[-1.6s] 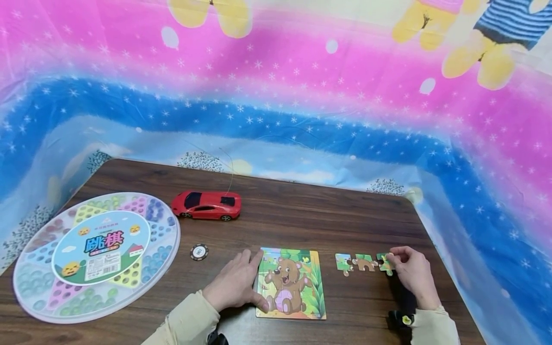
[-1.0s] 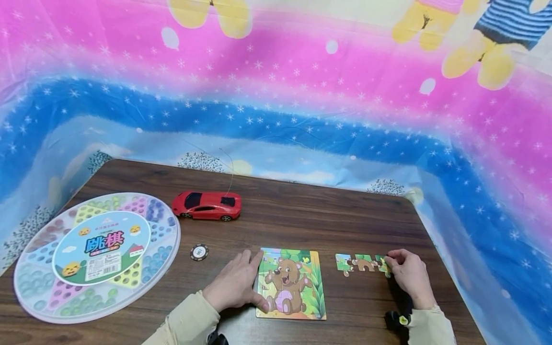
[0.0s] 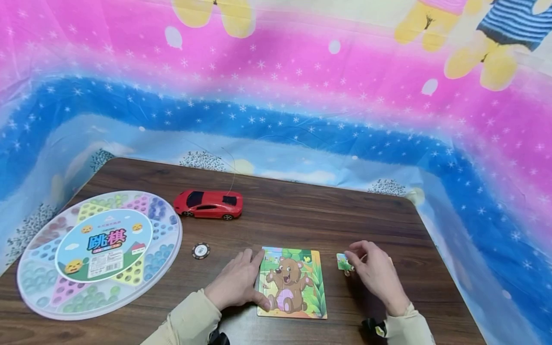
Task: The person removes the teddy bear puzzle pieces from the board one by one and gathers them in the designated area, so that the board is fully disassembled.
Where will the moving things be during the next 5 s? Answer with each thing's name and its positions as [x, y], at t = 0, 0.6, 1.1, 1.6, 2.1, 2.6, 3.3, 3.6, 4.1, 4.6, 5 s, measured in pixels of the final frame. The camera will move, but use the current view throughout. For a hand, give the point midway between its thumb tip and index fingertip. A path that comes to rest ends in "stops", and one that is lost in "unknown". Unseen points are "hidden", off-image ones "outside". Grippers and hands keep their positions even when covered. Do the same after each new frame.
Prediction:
right hand: [339, 247] [303, 259] [290, 267] [283, 275] [269, 279] stops

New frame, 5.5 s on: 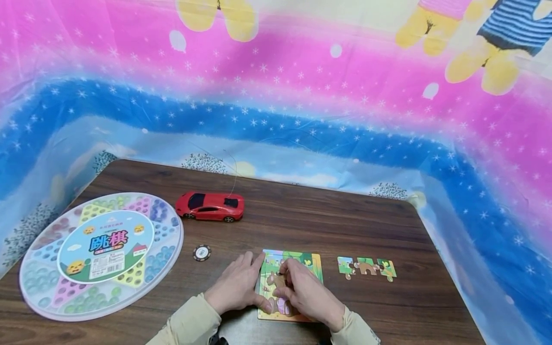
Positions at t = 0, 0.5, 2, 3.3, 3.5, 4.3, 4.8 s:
edge puzzle piece with bear's raised paw: [271, 283] [271, 282] [275, 279] [353, 273] [354, 284] [350, 291] [349, 291]
right hand: [271, 277] [272, 275] [276, 276] [339, 263] [346, 275] [346, 283] [346, 283]

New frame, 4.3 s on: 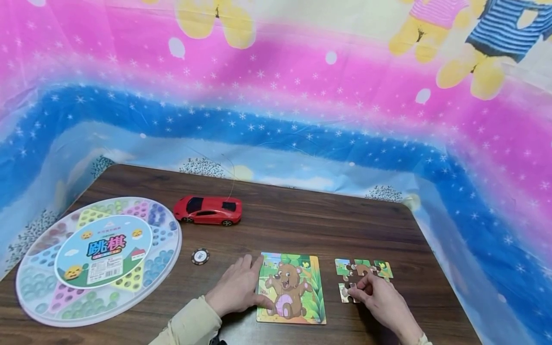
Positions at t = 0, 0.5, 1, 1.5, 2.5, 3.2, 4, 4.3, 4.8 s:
right hand: [344, 284] [344, 284] [344, 283] [344, 284] [322, 271] [293, 275] [287, 277] stops

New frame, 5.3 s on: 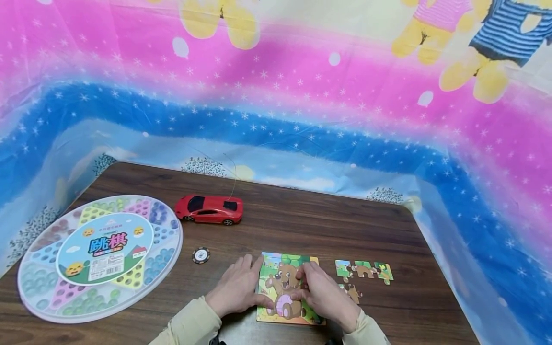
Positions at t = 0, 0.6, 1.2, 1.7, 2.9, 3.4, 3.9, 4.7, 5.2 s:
brown center puzzle piece with bear's chest: [291, 287] [290, 286] [291, 285] [291, 283] [291, 280] [293, 278] [298, 275] [338, 274] [371, 278]
right hand: [289, 280] [289, 280] [288, 280] [288, 281] [287, 276] [286, 274] [290, 271] [330, 263] [364, 270]

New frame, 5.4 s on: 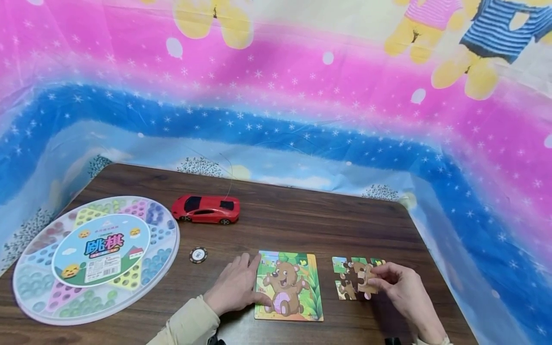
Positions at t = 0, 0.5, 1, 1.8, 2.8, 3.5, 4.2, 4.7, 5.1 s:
right hand: [359, 272] [357, 279] [356, 279] [354, 278] [356, 279] [327, 270] [299, 283] [298, 288] [298, 291]

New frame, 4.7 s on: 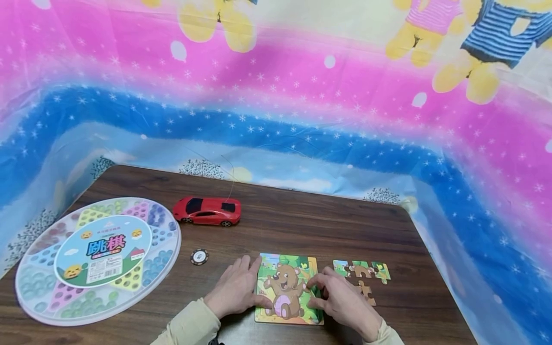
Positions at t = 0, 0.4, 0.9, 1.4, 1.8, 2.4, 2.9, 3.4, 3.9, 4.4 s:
green edge puzzle piece with paw and leaves: [311, 290] [311, 291] [311, 291] [311, 289] [311, 288] [312, 288] [312, 285] [315, 282] [371, 262] [391, 271]
right hand: [299, 291] [299, 294] [297, 292] [298, 293] [299, 291] [299, 290] [298, 285] [307, 280] [363, 259] [383, 263]

